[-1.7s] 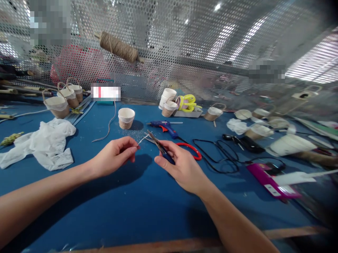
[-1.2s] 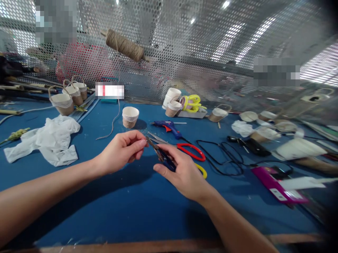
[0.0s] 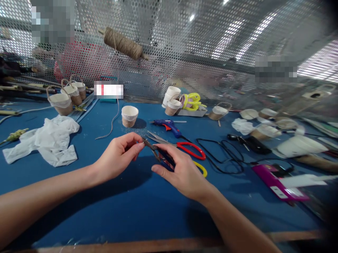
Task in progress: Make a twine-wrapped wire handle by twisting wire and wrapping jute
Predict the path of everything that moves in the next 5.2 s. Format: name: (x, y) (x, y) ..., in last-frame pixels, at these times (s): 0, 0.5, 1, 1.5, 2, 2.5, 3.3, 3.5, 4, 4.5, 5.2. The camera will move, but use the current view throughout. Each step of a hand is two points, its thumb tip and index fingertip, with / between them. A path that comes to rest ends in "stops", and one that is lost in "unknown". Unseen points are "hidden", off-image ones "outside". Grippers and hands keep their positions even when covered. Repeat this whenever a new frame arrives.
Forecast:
short twine-wrapped wire: (143, 142) (143, 141) (142, 140) (143, 146) (144, 144) (143, 142) (142, 143) (142, 148) (143, 144) (142, 142) (132, 126)
left hand: (144, 144)/(143, 148) (143, 144)/(143, 149) (142, 145)/(141, 150) (147, 145)/(142, 152) (145, 145)/(144, 153) (144, 143)/(146, 150) (143, 144)/(142, 151) (145, 148)/(142, 155) (144, 146)/(143, 157) (142, 142)/(148, 155) (133, 130)/(138, 132)
right hand: (150, 165)/(153, 146) (151, 165)/(151, 147) (150, 164)/(150, 148) (152, 167)/(153, 148) (152, 167)/(149, 151) (156, 159)/(151, 147) (152, 169)/(150, 152) (153, 173)/(151, 153) (153, 167)/(151, 151) (157, 159)/(154, 146) (149, 162)/(153, 142)

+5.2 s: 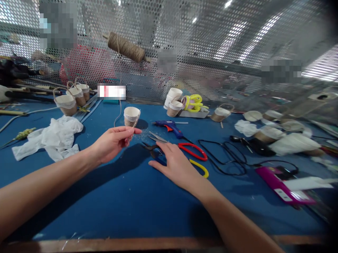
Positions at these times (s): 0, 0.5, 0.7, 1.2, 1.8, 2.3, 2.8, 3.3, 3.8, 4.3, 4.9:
short twine-wrapped wire: (134, 126) (139, 136) (135, 136) (137, 139) (140, 147) (142, 148) (142, 147) (141, 146) (144, 151) stops
blue-handled pliers: (155, 153) (141, 158) stops
left hand: (135, 130)/(140, 132) (144, 140)/(144, 141) (146, 145)/(144, 144) (139, 132)/(140, 138) (141, 138)/(138, 141) (142, 139)/(138, 144) (142, 138)/(138, 141) (139, 134)/(134, 138) (144, 142)/(139, 143) (144, 138)/(137, 139) (142, 137)/(135, 138)
right hand: (150, 161)/(154, 142) (152, 150)/(148, 151) (145, 155)/(145, 163) (144, 151)/(142, 156) (146, 155)/(145, 165) (144, 157)/(143, 164) (144, 153)/(143, 160) (144, 155)/(142, 158) (143, 158)/(144, 165) (145, 156)/(145, 162) (144, 159)/(145, 161)

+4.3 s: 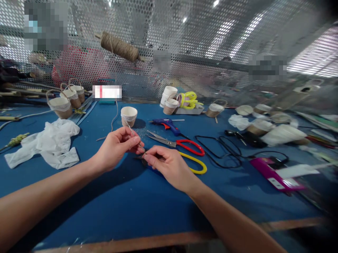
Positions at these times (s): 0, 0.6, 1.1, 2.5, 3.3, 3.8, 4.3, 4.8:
short twine-wrapped wire: (142, 149) (141, 149) (138, 140) (145, 148) (184, 122) (197, 115) (183, 117) (144, 129)
blue-handled pliers: (146, 162) (146, 162) (146, 162) (146, 162) (157, 163) (156, 112) (153, 109) (145, 110)
left hand: (143, 137)/(136, 138) (141, 136)/(134, 137) (142, 138)/(137, 139) (134, 140)/(139, 143) (149, 169)/(148, 164) (150, 108)/(150, 106) (159, 109)/(159, 105) (148, 127)/(149, 129)
right hand: (145, 155)/(145, 161) (144, 158)/(145, 160) (142, 158)/(144, 163) (151, 155)/(151, 159) (182, 121)/(179, 124) (195, 118)/(189, 121) (181, 123)/(176, 127) (150, 140)/(149, 146)

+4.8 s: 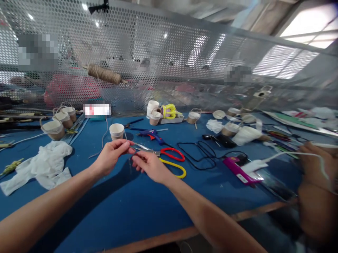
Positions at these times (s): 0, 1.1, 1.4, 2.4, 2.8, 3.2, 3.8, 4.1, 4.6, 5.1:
short twine-wrapped wire: (128, 144) (124, 142) (122, 142) (122, 143) (122, 144) (122, 144) (121, 144) stops
blue hot glue gun: (152, 134) (160, 138) (157, 150) (157, 152) (157, 152) (159, 152) (160, 153) (158, 152) stops
left hand: (131, 143)/(133, 144) (126, 143)/(127, 145) (123, 143)/(122, 146) (125, 146)/(120, 149) (124, 146)/(120, 149) (124, 146)/(120, 149) (121, 146)/(118, 148) (119, 146)/(117, 148) stops
right hand: (135, 153)/(135, 159) (151, 147)/(148, 150) (147, 159)/(146, 155) (147, 158)/(147, 154) (147, 159)/(146, 154) (149, 160)/(147, 156) (151, 161)/(148, 156) (148, 159)/(148, 155) stops

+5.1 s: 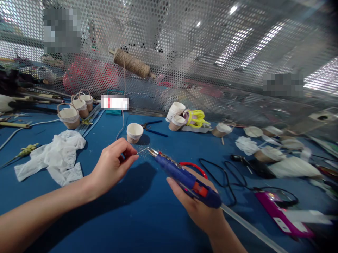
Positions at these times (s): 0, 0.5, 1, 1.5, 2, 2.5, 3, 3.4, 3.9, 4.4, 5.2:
left hand: (136, 155)/(133, 157) (143, 159)/(135, 159) (146, 158)/(135, 160) (145, 158)/(137, 162) (147, 159)/(138, 163) (145, 160)/(138, 164) (145, 159)/(141, 164) (144, 157)/(141, 163) (144, 156)/(142, 163) (144, 156)/(142, 163) (145, 155)/(145, 166)
right hand: (170, 178)/(172, 177) (169, 179)/(170, 176) (171, 179)/(170, 176) (172, 180)/(170, 175) (173, 181)/(169, 174) (174, 181)/(171, 174) (174, 181)/(170, 174) (177, 181)/(167, 177) (177, 182)/(167, 178) (177, 182)/(167, 177) (174, 181)/(166, 176)

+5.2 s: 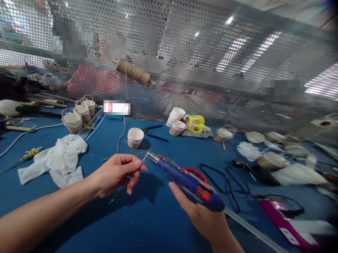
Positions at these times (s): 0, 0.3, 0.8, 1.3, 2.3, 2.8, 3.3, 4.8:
blue hot glue gun: (189, 183) (187, 181) (187, 181) (187, 181) (186, 181) (186, 182) (182, 177) (174, 147)
left hand: (145, 160)/(145, 170) (143, 160)/(144, 171) (143, 160)/(144, 171) (142, 158)/(144, 168) (140, 159)/(141, 165) (140, 161)/(140, 167) (140, 160)/(140, 167) (143, 162)/(139, 162)
right hand: (174, 186)/(166, 181) (173, 185)/(169, 179) (171, 185)/(169, 176) (171, 185)/(170, 176) (171, 185)/(169, 177) (171, 183)/(168, 173) (169, 184)/(167, 185) (174, 149)/(177, 150)

